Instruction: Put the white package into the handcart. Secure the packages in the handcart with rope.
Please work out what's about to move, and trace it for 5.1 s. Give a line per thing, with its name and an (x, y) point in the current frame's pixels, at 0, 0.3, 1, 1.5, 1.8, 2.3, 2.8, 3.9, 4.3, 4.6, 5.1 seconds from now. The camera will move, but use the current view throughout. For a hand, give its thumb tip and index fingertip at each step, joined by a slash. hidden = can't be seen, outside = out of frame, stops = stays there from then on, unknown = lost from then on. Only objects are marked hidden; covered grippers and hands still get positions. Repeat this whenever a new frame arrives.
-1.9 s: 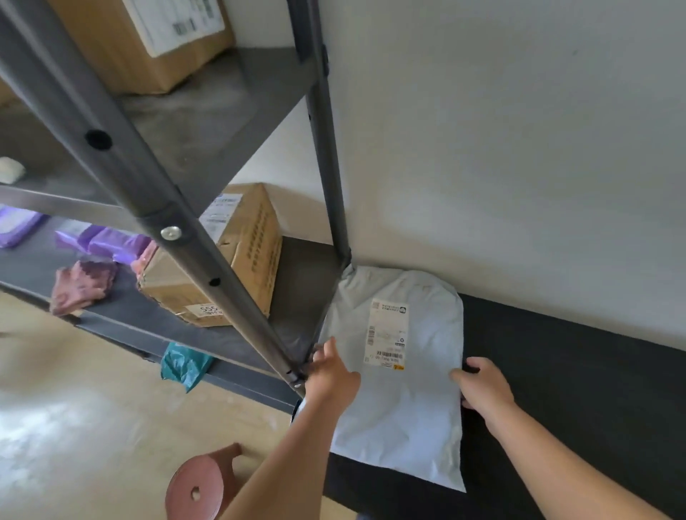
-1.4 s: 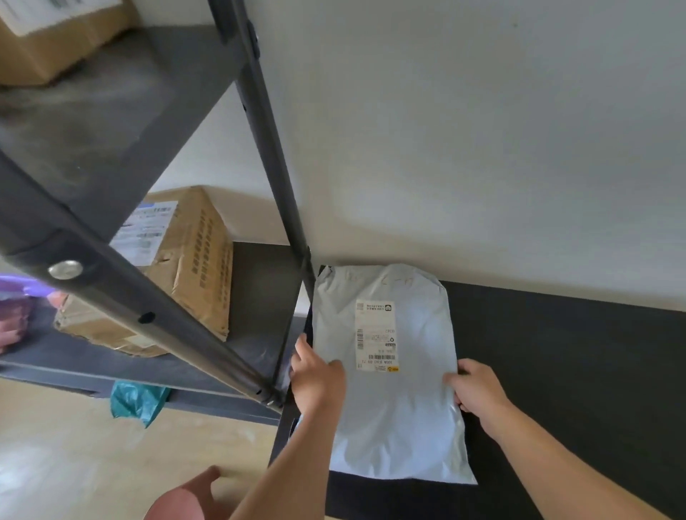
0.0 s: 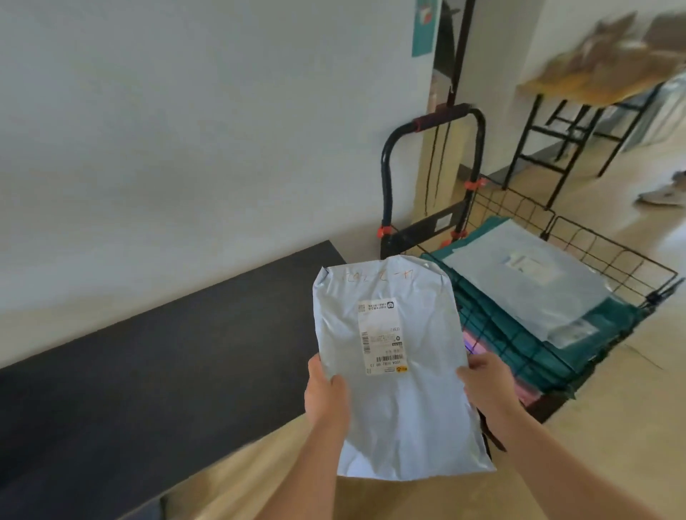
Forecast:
white plastic mailer package: (397, 367) (440, 364) (522, 297) (513, 284) (501, 293) (495, 306) (508, 296) hidden hidden hidden (518, 294)
dark bungee rope with hooks: (437, 161) (437, 161) (437, 161) (437, 161) (437, 161) (437, 161) (437, 161) (435, 153) (451, 126) (469, 162) (493, 194)
left hand: (333, 381)/(330, 354) (389, 362)/(389, 342) (485, 275)/(484, 263) (495, 271)/(481, 255) (507, 286)/(486, 274) (548, 306)/(520, 288) (509, 236)/(489, 220) (445, 140)/(434, 110) (448, 128)/(444, 90) (472, 135)/(479, 134) (487, 140)/(490, 142)
right hand: (463, 377)/(454, 380) (523, 381)/(521, 366) (621, 293)/(610, 275) (607, 261)/(593, 249) (586, 255)/(573, 251) (571, 273)/(554, 262) (540, 219)/(532, 216) (451, 123)/(447, 124) (475, 97)/(475, 96) (521, 136)/(528, 138) (559, 155)/(566, 156)

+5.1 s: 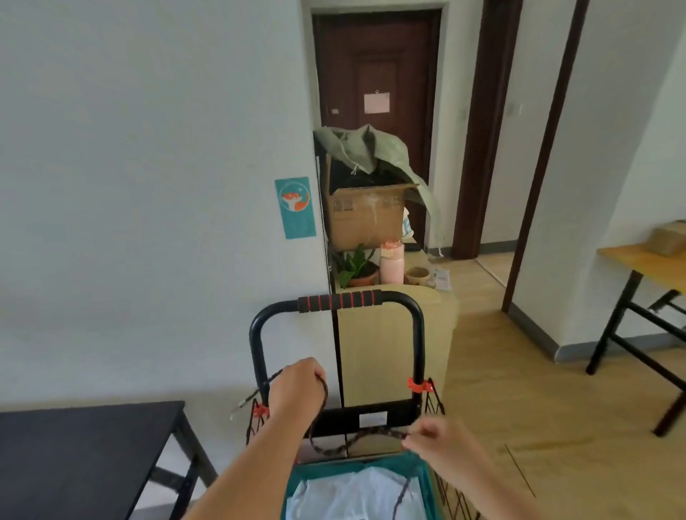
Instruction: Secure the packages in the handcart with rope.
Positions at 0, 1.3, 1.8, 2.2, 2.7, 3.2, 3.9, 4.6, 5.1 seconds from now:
dark bungee rope with hooks: (343, 445) (435, 511) outside (565, 513) outside outside outside outside outside
left hand: (310, 373)/(323, 375) outside outside (512, 519)/outside (536, 477)/(537, 483) (483, 423)/(481, 417) outside outside outside
right hand: (401, 445)/(402, 456) (465, 475)/(456, 447) (492, 503)/(476, 474) (680, 463)/(651, 451) (562, 460)/(587, 473) (547, 455)/(548, 467) outside outside outside

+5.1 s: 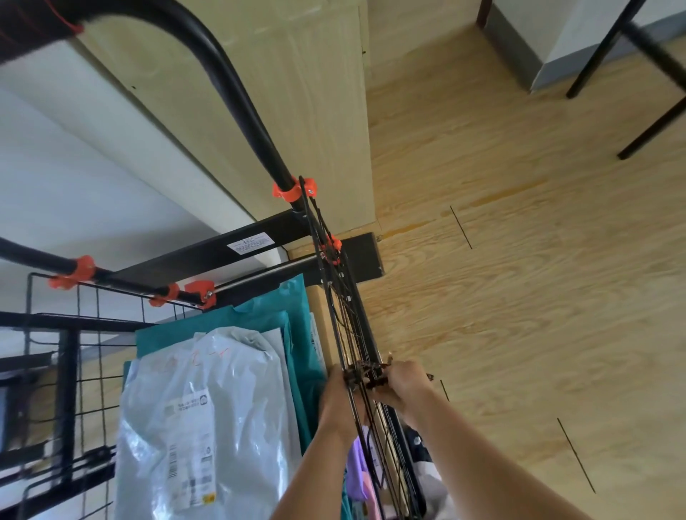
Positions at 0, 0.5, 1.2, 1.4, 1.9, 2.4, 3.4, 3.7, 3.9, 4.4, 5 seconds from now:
dark bungee rope with hooks: (377, 375) (382, 374) (300, 420) (255, 465) (209, 479) (131, 477) (202, 414) (237, 397) (243, 394) (214, 411) (198, 419)
left hand: (355, 371)/(372, 382) (344, 382)/(344, 384) (270, 418)/(275, 425) (233, 463)/(248, 473) (187, 491)/(198, 498) (98, 488)/(113, 481) (89, 472)/(109, 451) (91, 477)/(102, 458) (93, 476)/(99, 454) (89, 475)/(98, 454) outside/(104, 509)
right hand: (389, 377)/(379, 379) (395, 375)/(376, 375) (330, 368)/(318, 374) (283, 449)/(268, 443) (222, 440)/(193, 455) (106, 457)/(86, 450) (106, 437)/(108, 450) (129, 426)/(140, 416) (141, 418)/(148, 407) (126, 420)/(113, 405) (130, 477)/(134, 477)

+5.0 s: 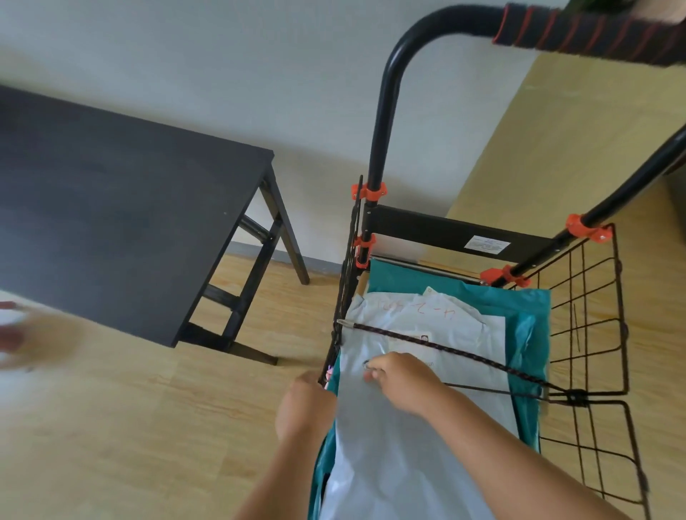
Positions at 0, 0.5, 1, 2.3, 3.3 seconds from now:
dark bungee rope with hooks: (466, 359) (464, 357) (470, 359) (446, 364) (463, 377)
left hand: (313, 402)/(326, 381) (312, 395)/(322, 386) (311, 393)/(319, 382) (310, 394)/(318, 389) (324, 386)/(319, 384)
right hand: (379, 370)/(367, 372) (380, 381)/(372, 387) (390, 380)/(379, 384) (338, 385)/(342, 378) (425, 392)/(416, 407)

